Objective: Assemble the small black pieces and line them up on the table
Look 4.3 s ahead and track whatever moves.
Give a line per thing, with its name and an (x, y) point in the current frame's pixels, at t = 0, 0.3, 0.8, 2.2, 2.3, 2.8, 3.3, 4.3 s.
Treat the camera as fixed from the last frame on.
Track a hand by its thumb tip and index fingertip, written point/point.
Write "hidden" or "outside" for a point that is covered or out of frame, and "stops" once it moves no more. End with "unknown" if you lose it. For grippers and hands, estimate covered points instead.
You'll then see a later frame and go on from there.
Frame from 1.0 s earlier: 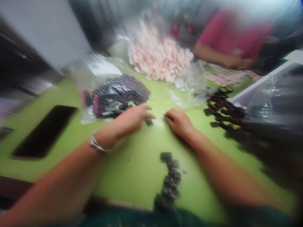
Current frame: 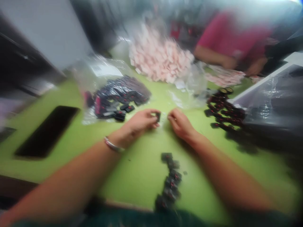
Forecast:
small black plastic piece: (158, 117) (160, 119) (161, 119) (159, 113) (154, 109) (155, 114) (160, 118) (158, 114)
left hand: (160, 119)/(161, 113) (164, 121)/(165, 115) (164, 122)/(165, 116) (161, 115)/(162, 108) (158, 112)/(157, 105) (158, 115)/(157, 108) (163, 119)/(163, 113) (161, 114)/(160, 108)
right hand: (168, 117)/(168, 120) (165, 120)/(165, 123) (165, 121)/(164, 123) (170, 111)/(171, 117) (169, 115)/(170, 118) (164, 120)/(163, 122) (167, 117)/(165, 119) (168, 119)/(163, 109)

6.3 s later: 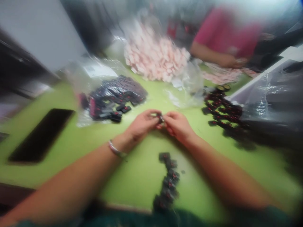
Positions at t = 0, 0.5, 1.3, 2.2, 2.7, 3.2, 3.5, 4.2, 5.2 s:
cluster of assembled black pieces: (168, 182) (168, 182) (168, 182) (165, 177) hidden hidden hidden hidden hidden
left hand: (164, 119)/(161, 114) (165, 122)/(163, 116) (165, 122)/(164, 116) (161, 123)/(163, 122) (151, 119)/(154, 121) (134, 110)/(132, 110) (141, 114)/(143, 113) (148, 120)/(151, 119) (150, 119)/(155, 114)
right hand: (162, 117)/(165, 120) (165, 122)/(167, 123) (164, 120)/(167, 123) (141, 223)/(132, 180) (206, 142)/(201, 134) (179, 121)/(176, 122) (169, 116)/(166, 118) (168, 116)/(165, 117) (161, 117)/(161, 118)

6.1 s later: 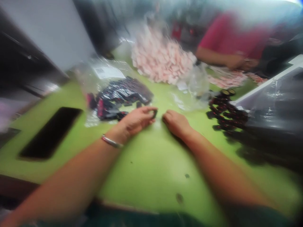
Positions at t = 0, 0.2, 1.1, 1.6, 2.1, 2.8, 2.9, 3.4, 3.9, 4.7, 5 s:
small black plastic piece: (154, 113) (154, 114) (160, 119) (156, 109) (153, 110) (156, 114) (157, 115) (162, 119) (161, 119) (164, 119) (164, 120)
left hand: (154, 115)/(158, 109) (156, 116)/(158, 110) (163, 121)/(164, 115) (157, 111)/(157, 104) (155, 112)/(154, 105) (158, 115)/(158, 110) (159, 116)/(159, 111) (165, 120)/(165, 115) (164, 119)/(164, 112) (166, 120)/(165, 113) (167, 121)/(166, 114)
right hand: (165, 119)/(165, 120) (165, 119)/(164, 119) (164, 120)/(163, 122) (163, 112)/(164, 117) (175, 119)/(174, 120) (171, 120)/(170, 123) (171, 121)/(170, 124) (169, 119)/(166, 121) (167, 121)/(164, 119) (167, 118)/(168, 122) (166, 119)/(169, 123)

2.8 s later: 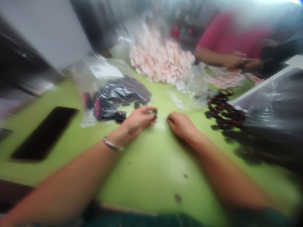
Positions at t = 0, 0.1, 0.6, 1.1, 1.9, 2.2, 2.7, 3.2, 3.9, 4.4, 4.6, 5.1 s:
small black plastic piece: (155, 114) (155, 115) (161, 119) (160, 119) (163, 118) stops
left hand: (157, 115)/(157, 110) (157, 116)/(157, 111) (163, 120)/(164, 115) (162, 119)/(162, 112) (165, 120)/(164, 113) (166, 121)/(164, 114) (166, 121)/(164, 115) (166, 121)/(164, 115) (167, 122)/(165, 116) stops
right hand: (169, 120)/(168, 123) (170, 121)/(169, 124) (167, 119)/(165, 121) (166, 121)/(162, 119) (165, 118)/(166, 122) (164, 119)/(167, 123) (165, 117)/(167, 121) (164, 116)/(167, 121) (165, 120)/(168, 122) (166, 124)/(169, 124) stops

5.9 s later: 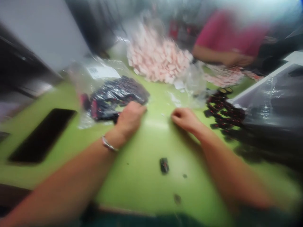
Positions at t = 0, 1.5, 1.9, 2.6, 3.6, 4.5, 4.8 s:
small black plastic piece: (143, 110) (158, 119) (158, 120) (152, 114) (158, 118) stops
left hand: (140, 112)/(146, 111) (161, 121)/(161, 114) (161, 120)/(161, 115) (153, 112)/(151, 107) (160, 118)/(160, 112) stops
right hand: (173, 119)/(171, 120) (165, 121)/(159, 111) (162, 122)/(155, 111) (170, 114)/(169, 116) (163, 114)/(163, 117) (161, 117)/(165, 116) (162, 116)/(164, 120)

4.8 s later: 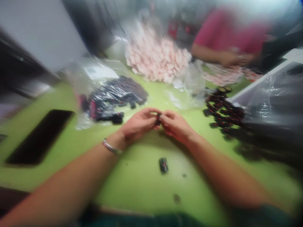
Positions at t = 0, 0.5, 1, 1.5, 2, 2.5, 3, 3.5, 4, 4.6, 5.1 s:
small black plastic piece: (158, 119) (160, 118) (161, 119) (160, 120) (161, 119) (161, 119) (161, 119) (160, 134) (162, 155) stops
small black plastic piece: hidden hidden hidden hidden hidden hidden hidden hidden hidden (137, 113) (152, 115)
left hand: (160, 119)/(161, 114) (162, 120)/(163, 113) (163, 123)/(164, 115) (162, 121)/(162, 114) (162, 121)/(163, 114) (162, 120)/(163, 113) (163, 123)/(165, 115) (138, 107)/(132, 109) (134, 114)/(138, 113) (139, 108)/(142, 105) (152, 115)/(155, 110)
right hand: (162, 115)/(163, 119) (161, 116)/(165, 120) (163, 121)/(167, 122) (161, 119)/(165, 121) (162, 119)/(166, 120) (161, 117)/(165, 120) (164, 122)/(167, 122) (157, 134)/(165, 138) (166, 115)/(165, 115) (169, 118)/(168, 120) (166, 113)/(166, 115)

